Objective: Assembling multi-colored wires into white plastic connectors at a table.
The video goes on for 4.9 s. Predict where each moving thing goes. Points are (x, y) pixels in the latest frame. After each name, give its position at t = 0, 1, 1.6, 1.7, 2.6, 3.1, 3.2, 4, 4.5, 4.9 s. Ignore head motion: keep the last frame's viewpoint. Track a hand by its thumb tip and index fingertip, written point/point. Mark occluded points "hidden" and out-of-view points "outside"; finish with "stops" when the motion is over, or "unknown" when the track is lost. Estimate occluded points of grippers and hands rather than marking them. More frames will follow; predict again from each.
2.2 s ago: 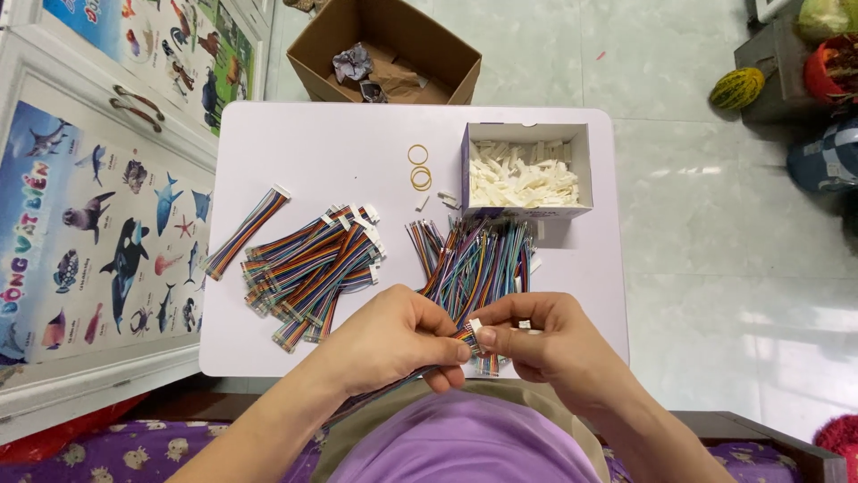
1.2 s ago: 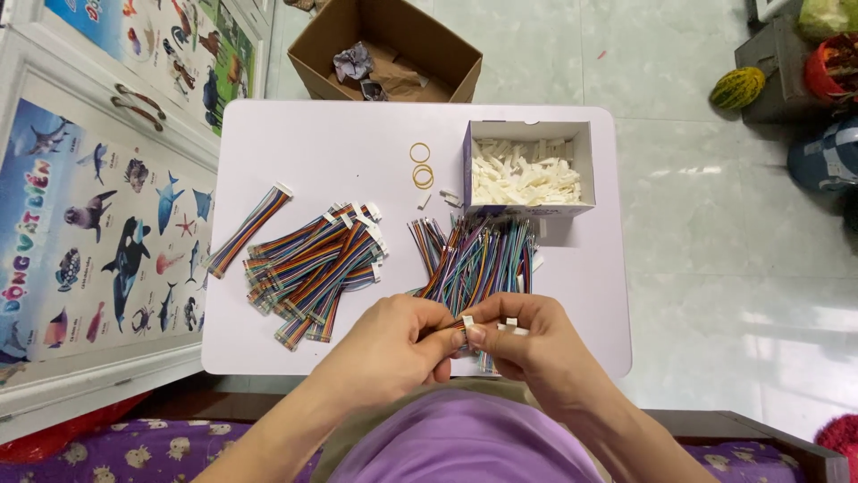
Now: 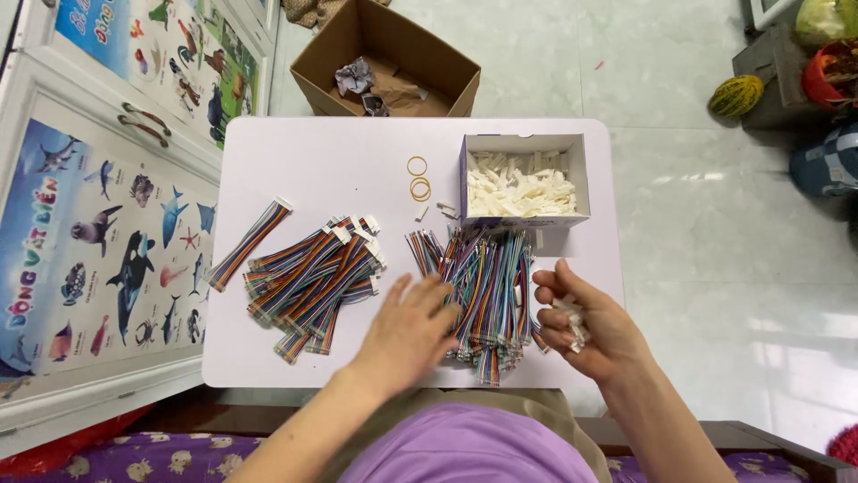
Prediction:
rainbow ribbon cable: hidden (493, 302) (507, 295) (512, 286) (470, 293) (464, 318) (458, 331) (465, 376) (458, 371) (443, 363)
handful of white plastic connectors: (572, 323) hidden hidden hidden (531, 360) (529, 389) hidden hidden hidden hidden
left hand: (453, 344)/(454, 306) (487, 335)/(463, 315) (459, 287)/(471, 307) (469, 305)/(495, 325) (478, 281)/(493, 286) (448, 242)/(469, 245) (469, 266)/(484, 269) (497, 325)/(507, 334) (489, 319)/(501, 328) (476, 307)/(488, 324)
right hand: (565, 261)/(540, 280) (518, 326)/(504, 335) (535, 368)/(515, 387) (513, 348)/(526, 372) (489, 367)/(495, 384) (479, 399)/(473, 415) (494, 390)/(480, 395) (522, 278)/(494, 305) (510, 276)/(485, 302) (491, 286)/(482, 302)

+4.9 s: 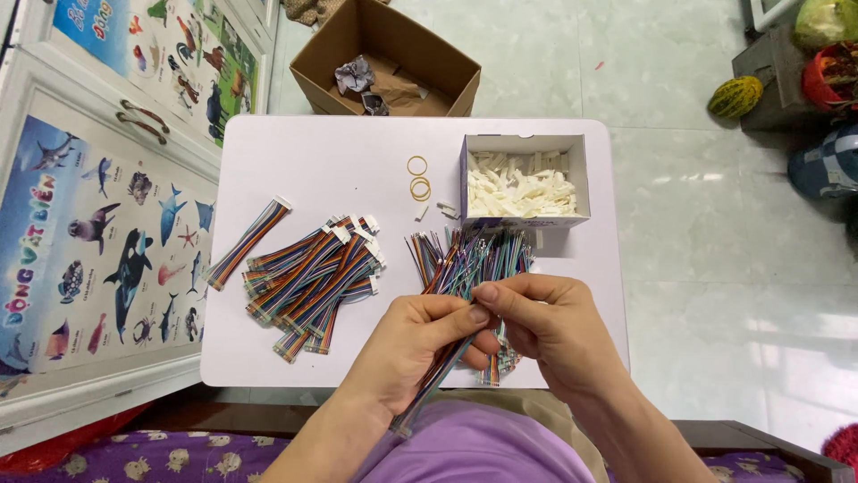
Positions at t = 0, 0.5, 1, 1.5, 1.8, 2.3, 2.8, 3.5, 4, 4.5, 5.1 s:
rainbow ribbon cable: (444, 365) (420, 372) (419, 384) (410, 388) (402, 386) (404, 384) (405, 381) (403, 381) (395, 385) (392, 363) (304, 302)
handful of white plastic connectors: hidden (516, 346) (518, 378) (537, 390) (548, 384) (548, 382) (524, 337) (517, 334) (510, 343) (507, 329) (583, 322)
left hand: (478, 309)/(489, 327) (459, 328)/(472, 342) (469, 354)/(480, 367) (470, 360)/(478, 373) (462, 368)/(461, 385) (463, 367)/(459, 383) (468, 363)/(462, 378) (464, 350)/(470, 367) (457, 360)/(455, 376) (456, 346)/(444, 367) (407, 293)/(398, 259)
right hand: (492, 288)/(483, 304) (498, 301)/(478, 306) (476, 319)/(465, 325) (488, 349)/(471, 351) (496, 349)/(479, 348) (493, 346)/(481, 348) (485, 345)/(479, 346) (481, 344)/(480, 342) (468, 356)/(468, 352) (472, 331)/(471, 330) (574, 260)/(548, 278)

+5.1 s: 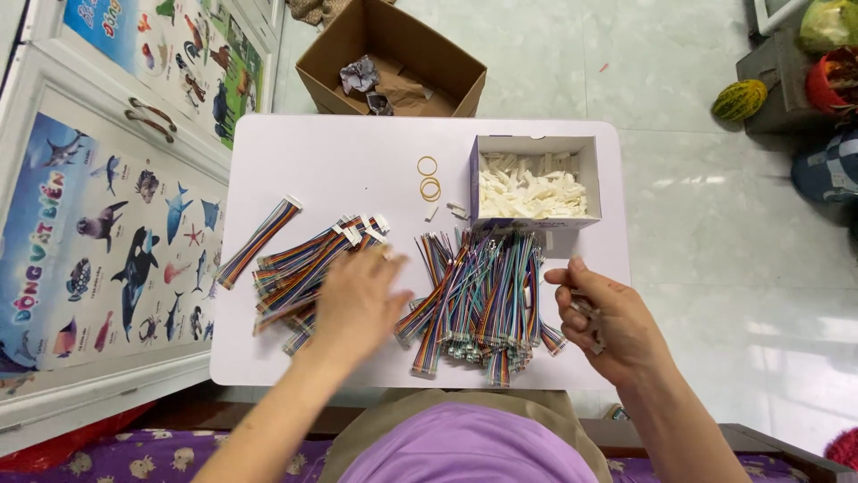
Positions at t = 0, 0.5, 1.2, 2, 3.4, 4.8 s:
rainbow ribbon cable: hidden hidden (489, 282) (472, 375) (448, 363) (414, 386)
handful of white plastic connectors: (589, 322) (570, 335) (543, 353) hidden (536, 332) (566, 378)
left hand: (411, 293)/(403, 258) (489, 338)/(483, 324) (498, 336)/(515, 335) (501, 320)/(515, 330) (487, 306)/(503, 319) (480, 361)/(480, 379)
right hand: (579, 260)/(554, 279) (522, 315)/(506, 341) (506, 345)/(509, 362) (512, 287)/(490, 305) (523, 276)/(482, 271) (512, 345)/(500, 341)

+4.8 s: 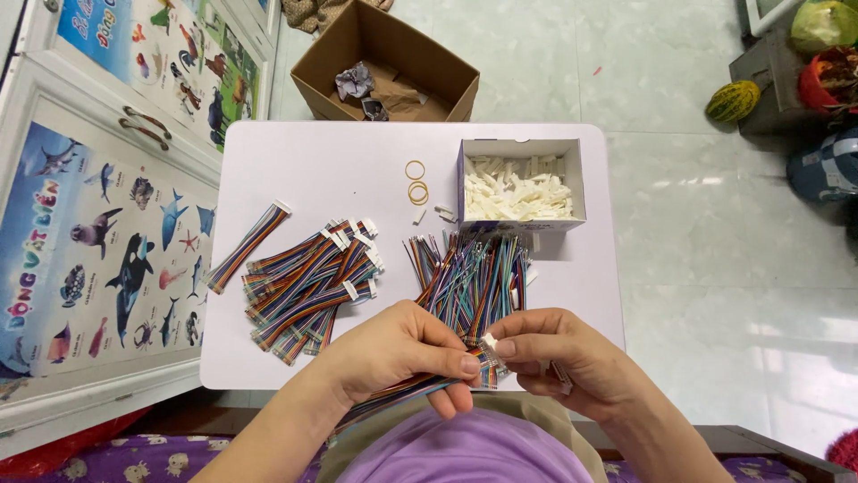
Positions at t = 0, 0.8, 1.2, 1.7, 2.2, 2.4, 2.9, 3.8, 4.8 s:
rainbow ribbon cable: (408, 386) (405, 376) (403, 371) (408, 373) (401, 372) (398, 356) (395, 352) (304, 280) (304, 280)
handful of white plastic connectors: (558, 377) (540, 346) (531, 331) (524, 335) (519, 339) (513, 330) (504, 325) hidden hidden
left hand: (471, 361)/(472, 379) (473, 357)/(465, 371) (467, 356)/(463, 367) (472, 347)/(474, 358) (457, 351)/(452, 373) (461, 336)/(454, 358) (448, 327)/(438, 342) (492, 350)/(489, 325) (490, 337)/(507, 337)
right hand: (504, 345)/(493, 340) (495, 339)/(487, 335) (488, 344)/(480, 338) (481, 335)/(478, 331) (472, 344)/(470, 342) (472, 333)/(467, 329) (470, 322)/(464, 322) (520, 313)/(509, 325) (499, 361)/(508, 381)

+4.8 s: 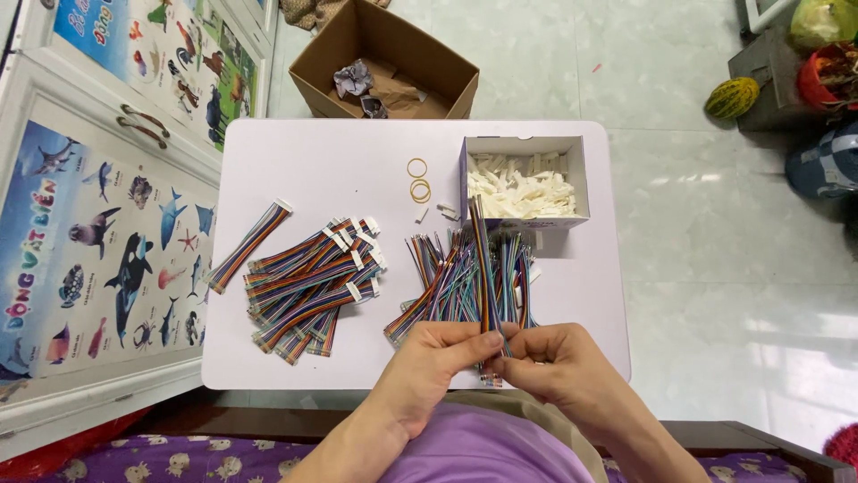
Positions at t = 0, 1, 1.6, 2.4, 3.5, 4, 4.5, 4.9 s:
rainbow ribbon cable: (485, 288) (470, 381) (463, 385) (452, 378) (434, 387) (428, 388) (408, 388) (404, 390)
handful of white plastic connectors: hidden hidden hidden hidden (527, 367) (537, 382) (555, 385) (553, 383)
left hand: (492, 337)/(509, 337) (501, 327)/(512, 337) (496, 325)/(509, 336) (489, 323)/(503, 330) (474, 354)/(484, 362) (475, 352)/(485, 360) (464, 369)/(465, 384) (464, 369)/(463, 386)
right hand: (501, 362)/(510, 382) (521, 280)/(489, 306) (527, 276)/(524, 329) (520, 293)/(513, 331) (496, 323)/(470, 313) (496, 325)/(478, 337) (501, 352)/(484, 347) (497, 351)/(478, 345)

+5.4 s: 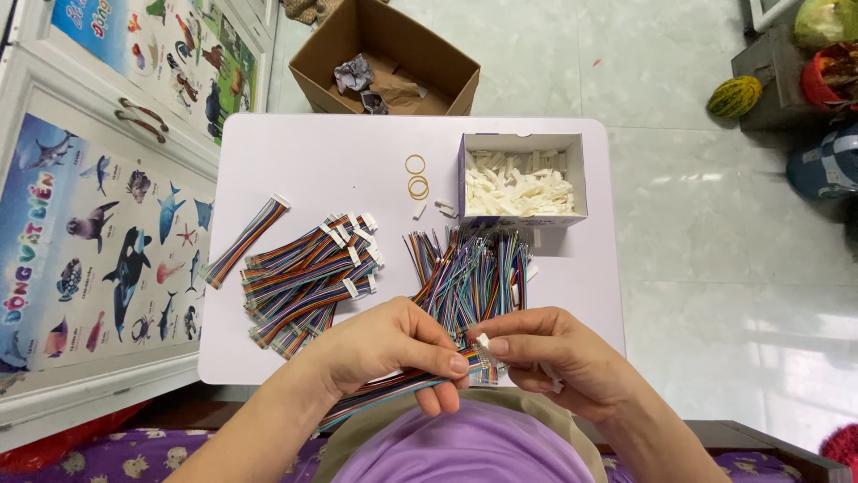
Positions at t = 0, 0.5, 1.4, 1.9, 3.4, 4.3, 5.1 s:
rainbow ribbon cable: (398, 385) (397, 383) (394, 382) (395, 383) (398, 385) (402, 372) (399, 355)
handful of white plastic connectors: (552, 378) (552, 380) (520, 339) (518, 340) (515, 349) (512, 329) (511, 327)
left hand: (458, 363)/(459, 381) (460, 360)/(459, 377) (461, 362)/(455, 376) (463, 370)/(460, 381) (462, 367)/(456, 379) (448, 327)/(453, 350) (460, 337)/(454, 359)
right hand: (497, 345)/(478, 337) (494, 345)/(474, 339) (485, 351)/(471, 341) (484, 349)/(471, 343) (479, 347)/(474, 340) (482, 335)/(473, 330) (475, 333)/(472, 333)

